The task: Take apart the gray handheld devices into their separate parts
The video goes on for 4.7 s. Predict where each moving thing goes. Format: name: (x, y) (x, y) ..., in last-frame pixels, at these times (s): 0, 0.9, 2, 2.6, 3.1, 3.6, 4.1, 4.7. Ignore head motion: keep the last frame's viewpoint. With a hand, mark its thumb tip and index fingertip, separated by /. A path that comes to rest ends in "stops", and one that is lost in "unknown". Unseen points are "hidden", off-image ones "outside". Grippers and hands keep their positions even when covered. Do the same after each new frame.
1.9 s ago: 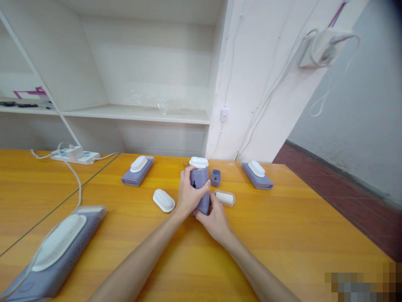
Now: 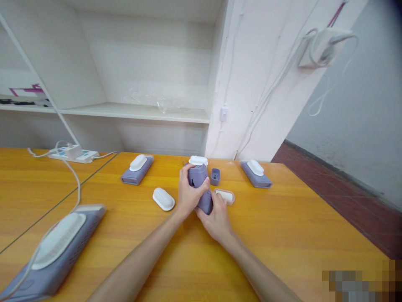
gray perforated device body: (200, 185) (199, 185) (200, 183) (199, 182) (160, 157) (184, 198) (185, 212) (185, 212)
gray end cap: hidden hidden hidden hidden (205, 200) (220, 193) (215, 195) (210, 211)
metal coil spring: hidden hidden hidden hidden (181, 171) hidden hidden (209, 157)
flat gray slotted plate: hidden hidden hidden hidden hidden (234, 158) (216, 159) (219, 151)
left hand: (206, 179)/(196, 166) (204, 177)/(195, 167) (205, 175)/(196, 164) (204, 174)/(193, 164) (155, 148)/(146, 150) (195, 189)/(186, 176) (205, 188)/(207, 175) (207, 161)/(199, 162)
right hand: (199, 207)/(202, 198) (197, 207)/(199, 197) (198, 205)/(200, 195) (197, 205)/(200, 196) (202, 207)/(205, 193) (216, 194)/(223, 186) (210, 198)/(216, 189) (208, 203)/(218, 191)

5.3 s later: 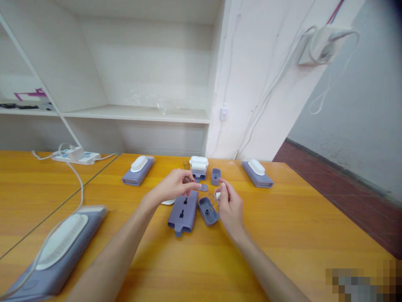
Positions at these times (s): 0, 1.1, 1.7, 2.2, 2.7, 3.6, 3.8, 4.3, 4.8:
gray perforated device body: (183, 211) (178, 212) (234, 200) (269, 207) (276, 216) (275, 205) (269, 206) (263, 200) (274, 210)
white oval brush pad: (168, 201) (164, 200) (166, 208) (162, 211) (164, 214) (163, 214) (163, 214) (164, 232) (193, 260)
metal coil spring: (205, 184) (179, 189) (178, 193) (180, 195) (185, 202) (185, 194) (187, 200) stops
flat gray slotted plate: (222, 182) (221, 217) stops
left hand: (201, 185)/(194, 188) (164, 210)/(170, 194) (162, 216)/(171, 200) (159, 217)/(172, 203) (167, 219)/(173, 207) (176, 196)/(174, 199) (175, 200)/(175, 198) (165, 247)/(171, 214) (185, 258)/(192, 235)
right hand: (224, 189)/(218, 180) (168, 242)/(173, 195) (233, 210)/(229, 186) (262, 216)/(271, 197) (267, 210)/(280, 210) (266, 204)/(275, 202) (268, 213)/(268, 198) (258, 204)/(255, 191) (188, 289)/(188, 245)

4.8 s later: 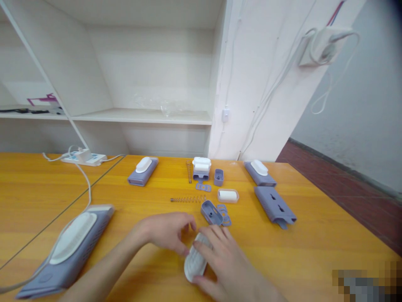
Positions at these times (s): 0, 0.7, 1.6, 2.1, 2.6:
white oval brush pad: (197, 257) hidden (271, 191) (269, 188) (269, 188)
white roller in clear cover: (228, 195) (228, 195) (228, 195) (228, 195) (262, 195)
metal coil spring: (188, 200) (189, 197) (247, 212) (252, 212) (259, 213)
left hand: (189, 255)/(196, 233) (180, 207)/(181, 203) (255, 232)/(249, 223) (249, 234)/(246, 229) (221, 216)/(214, 202)

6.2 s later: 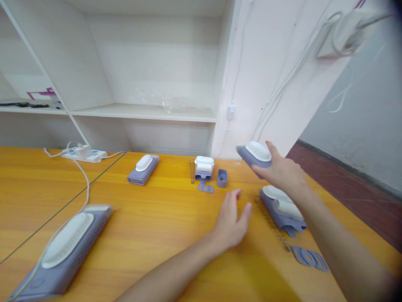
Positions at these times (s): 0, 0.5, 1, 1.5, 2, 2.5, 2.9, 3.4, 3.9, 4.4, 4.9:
gray perforated device body: (256, 159) (201, 217) (185, 232) (195, 221) (194, 218) (184, 203) (191, 216) (187, 209) (183, 210) (193, 208) (192, 208)
white oval brush pad: (258, 151) (206, 211) (187, 227) (198, 217) (195, 214) (181, 199) (190, 212) (184, 204) (180, 205) (185, 203) (189, 205)
clear plastic cover: (241, 150) (209, 189) (214, 233) (215, 227) (211, 224) (209, 221) (210, 224) (212, 229) stops
white lint roller: hidden hidden hidden hidden hidden (200, 202) (208, 219) (210, 213) (216, 216) (226, 205) (226, 205)
left hand: (249, 205)/(242, 191) (213, 197)/(209, 193) (203, 220)/(207, 215) (200, 240)/(207, 208) (197, 234)/(205, 205) (186, 218)/(191, 188) (192, 233)/(203, 202) (189, 230)/(196, 195) (184, 228)/(189, 195) (193, 225)/(193, 194) (201, 212)/(187, 187)
right hand: (253, 165)/(271, 144) (195, 243)/(211, 204) (209, 251)/(201, 206) (207, 240)/(203, 212) (202, 233)/(204, 206) (209, 232)/(213, 196) (198, 230)/(212, 214) (204, 225)/(219, 215) (215, 230)/(221, 210) (194, 222)/(204, 185) (198, 222)/(202, 189)

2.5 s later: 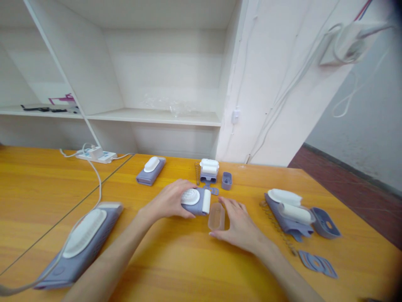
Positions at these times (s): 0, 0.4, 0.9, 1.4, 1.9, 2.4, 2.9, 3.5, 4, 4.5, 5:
gray perforated device body: (192, 202) (198, 215) (194, 208) (190, 209) (200, 208) (199, 207) (199, 207) (213, 186) (204, 224) (202, 178) (201, 188)
white oval brush pad: (190, 197) (198, 209) (194, 201) (189, 203) (195, 201) (198, 203) (196, 201) (182, 200) stops
clear plastic cover: (217, 217) (224, 214) (235, 208) stops
white lint roller: (207, 201) (214, 219) (216, 213) (222, 216) (233, 206) stops
left hand: (193, 217)/(198, 188) (199, 231)/(209, 202) (196, 228)/(203, 195) (191, 226)/(196, 195) (200, 223)/(199, 195) (207, 212)/(194, 187) (202, 204)/(193, 191) (189, 202)/(179, 189) (206, 207)/(210, 203) (203, 172)/(199, 168) (205, 181)/(204, 175)
right hand: (214, 232)/(219, 198) (204, 229)/(217, 214) (210, 224)/(225, 216) (221, 230)/(226, 211) (201, 221)/(210, 186) (205, 222)/(208, 189) (204, 222)/(206, 193) (219, 198)/(235, 179) (220, 195)/(225, 175) (216, 216)/(217, 221) (206, 207)/(209, 197)

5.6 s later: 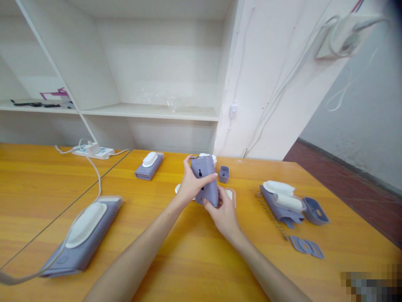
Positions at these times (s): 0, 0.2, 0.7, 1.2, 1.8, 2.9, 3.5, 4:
gray perforated device body: (205, 180) (206, 180) (207, 181) (205, 181) (205, 180) (188, 164) (166, 180) (186, 222)
gray end cap: hidden hidden hidden hidden hidden (201, 206) (219, 197) (217, 198)
flat gray slotted plate: hidden hidden hidden hidden hidden hidden (237, 159) (227, 157)
metal coil spring: hidden hidden hidden hidden hidden hidden (230, 172) (221, 171)
left hand: (215, 176)/(194, 156) (215, 173)/(196, 155) (214, 175)/(200, 159) (211, 172)/(198, 159) (210, 170)/(196, 159) (195, 160)/(181, 151) (178, 174)/(170, 157) (206, 204)/(207, 182)
right hand: (207, 199)/(210, 188) (208, 201)/(212, 188) (207, 202)/(212, 192) (206, 202)/(209, 190) (207, 201)/(210, 189) (201, 211)/(202, 200) (215, 199)/(220, 192) (214, 199)/(219, 191)

